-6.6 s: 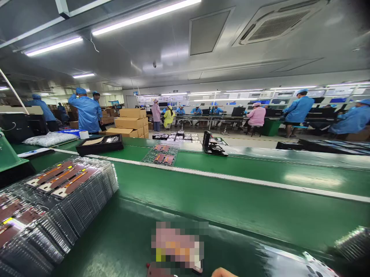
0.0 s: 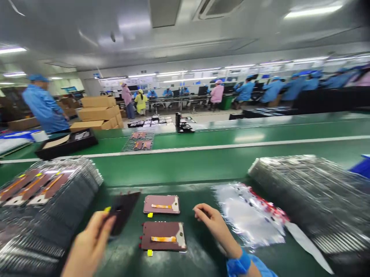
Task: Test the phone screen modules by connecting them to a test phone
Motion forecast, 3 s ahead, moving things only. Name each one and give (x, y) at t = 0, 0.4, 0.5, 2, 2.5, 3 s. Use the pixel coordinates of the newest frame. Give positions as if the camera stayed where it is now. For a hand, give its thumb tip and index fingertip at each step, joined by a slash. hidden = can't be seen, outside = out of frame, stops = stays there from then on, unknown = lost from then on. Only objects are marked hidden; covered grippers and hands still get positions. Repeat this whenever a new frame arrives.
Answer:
maroon phone screen module: (124, 212) (205, 243) (207, 243) (188, 214) (176, 210) (167, 207)
left hand: (114, 225)/(111, 222) (199, 236)/(204, 232) (203, 236)/(209, 233) (185, 214)/(187, 214) unknown
right hand: (194, 209)/(193, 214) (213, 225)/(205, 220) (218, 224)/(210, 220) (188, 219)/(183, 217) unknown

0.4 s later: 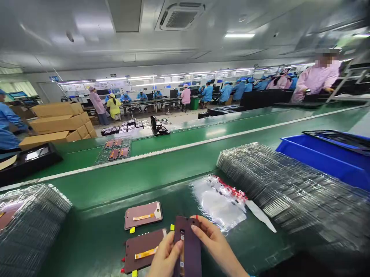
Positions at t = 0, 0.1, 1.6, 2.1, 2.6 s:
maroon phone screen module: (188, 246) (189, 246) (169, 222) (158, 221) (149, 220)
left hand: (181, 242)/(187, 234) (185, 241)/(191, 235) (166, 223)/(169, 221) unknown
right hand: (192, 226)/(186, 222) (196, 223)/(191, 220) (169, 228)/(164, 227) unknown

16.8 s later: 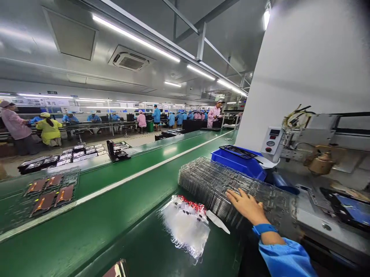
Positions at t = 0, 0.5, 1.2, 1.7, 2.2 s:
right hand: (231, 195)/(231, 189) (231, 202)/(228, 193) outside outside outside

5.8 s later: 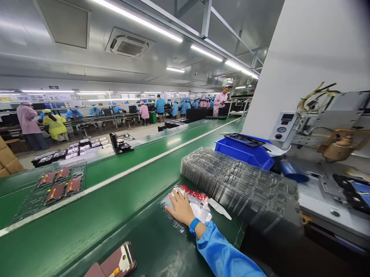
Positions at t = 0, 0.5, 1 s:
right hand: (166, 208)/(169, 194) (144, 245)/outside (128, 243)/outside

